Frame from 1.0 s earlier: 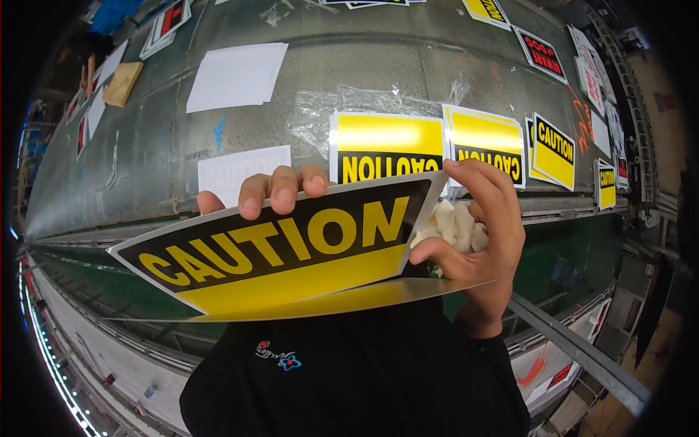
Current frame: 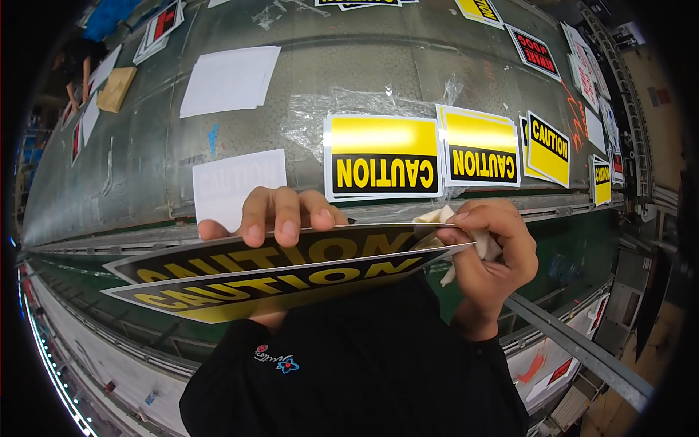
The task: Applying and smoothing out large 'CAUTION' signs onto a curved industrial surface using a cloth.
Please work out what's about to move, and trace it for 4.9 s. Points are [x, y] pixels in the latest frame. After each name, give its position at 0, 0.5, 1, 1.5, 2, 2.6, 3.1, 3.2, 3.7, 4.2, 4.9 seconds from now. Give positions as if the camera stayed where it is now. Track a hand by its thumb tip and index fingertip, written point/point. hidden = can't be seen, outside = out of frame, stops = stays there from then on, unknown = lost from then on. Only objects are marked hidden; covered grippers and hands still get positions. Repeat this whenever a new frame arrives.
yellow CAUTION sign sheets: [284, 273] [294, 265] [295, 257] [306, 217] [361, 166] [489, 143] [485, 138] [478, 133] [448, 154] [490, 142] [481, 147]
crumpled cream cloth: [459, 235] [453, 243] [458, 234] [403, 259] [438, 238] [481, 221] [417, 229] [421, 227] [444, 216] [463, 190] [458, 188]
left hand: [204, 224]/[247, 252] [206, 215]/[244, 249] [199, 212]/[240, 242] [235, 156]/[258, 143] [258, 146]/[281, 126] [363, 151]/[373, 150] [380, 151]/[381, 135] [361, 153]/[363, 135] [335, 158]/[339, 147] [315, 174]/[325, 177] [313, 184]/[322, 186]
right hand: [441, 228]/[460, 217] [469, 250]/[455, 235] [438, 228]/[455, 209] [383, 235]/[372, 227] [427, 207]/[411, 192] [489, 193]/[482, 181] [426, 208]/[424, 195] [453, 200]/[442, 192] [445, 191]/[443, 183] [479, 174]/[478, 170] [473, 178]/[472, 179]

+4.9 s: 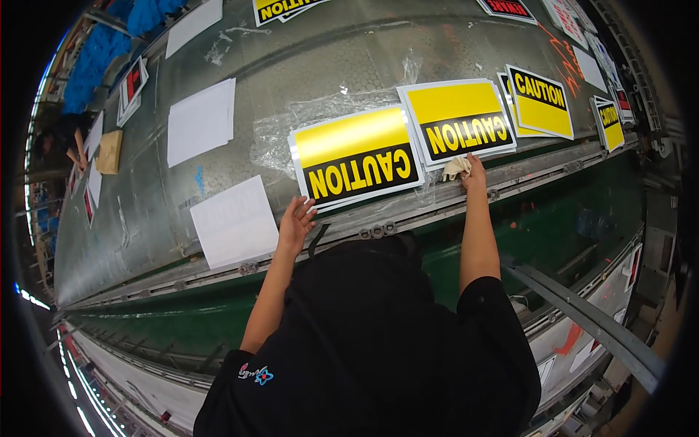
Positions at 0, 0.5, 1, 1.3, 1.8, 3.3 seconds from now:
crumpled cream cloth: [455, 167] [444, 192] [427, 197] [422, 200] hidden [337, 119]
yellow CAUTION sign: [356, 156] [356, 156] [358, 156] [353, 159] [345, 158] [273, 178]
left hand: [294, 199]/[306, 199] [298, 205]/[300, 204] [312, 203]/[308, 200] [311, 212]/[307, 203] [322, 215]/[315, 215] [300, 212]/[299, 213]
right hand: [468, 153]/[469, 154] [447, 176]/[450, 180] [426, 177]/[433, 179] [422, 183]/[428, 180] [338, 209]/[332, 201] [351, 101]/[342, 102]

